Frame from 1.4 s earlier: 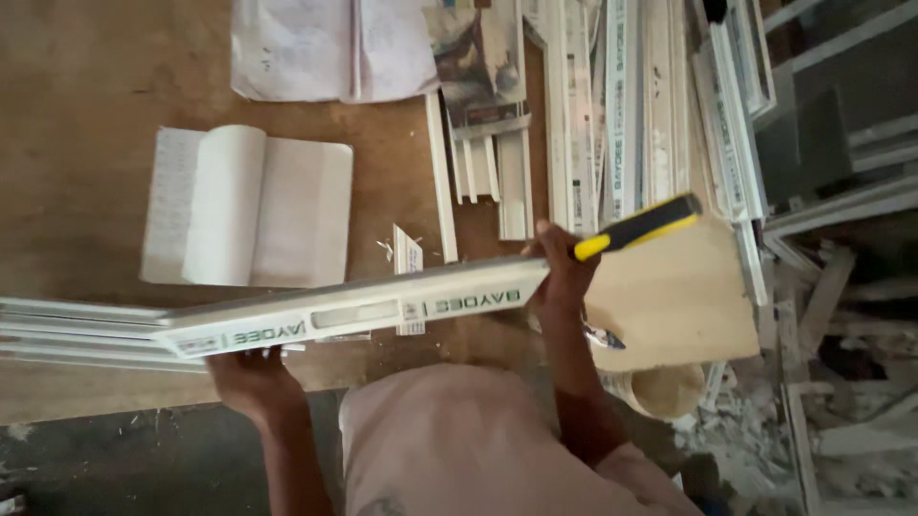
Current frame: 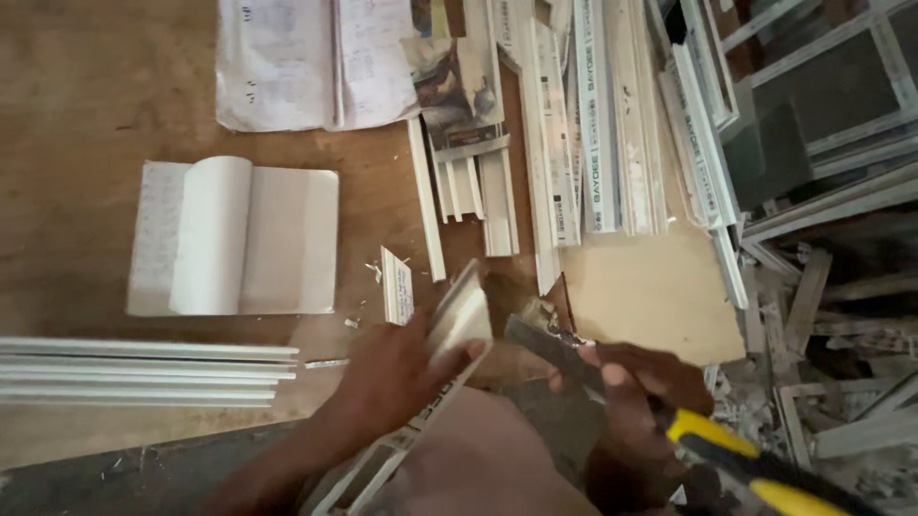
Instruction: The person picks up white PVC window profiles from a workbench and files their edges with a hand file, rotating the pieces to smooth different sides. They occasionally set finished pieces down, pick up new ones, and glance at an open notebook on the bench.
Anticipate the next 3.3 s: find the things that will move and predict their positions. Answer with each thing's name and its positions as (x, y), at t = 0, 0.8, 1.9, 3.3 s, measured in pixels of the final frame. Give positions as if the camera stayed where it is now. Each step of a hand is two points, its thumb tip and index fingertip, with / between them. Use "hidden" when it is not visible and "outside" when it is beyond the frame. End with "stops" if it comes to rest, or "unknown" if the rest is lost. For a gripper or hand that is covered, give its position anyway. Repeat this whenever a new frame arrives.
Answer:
white slotted PVC window profile: (394, 437) (390, 457) (394, 437) (400, 445)
hand file with yellow and black handle: (674, 423) (653, 391) (514, 382) (509, 398)
right hand: (607, 362)/(599, 350) (556, 327)/(540, 326) (479, 345)/(501, 313) (487, 326)/(497, 313)

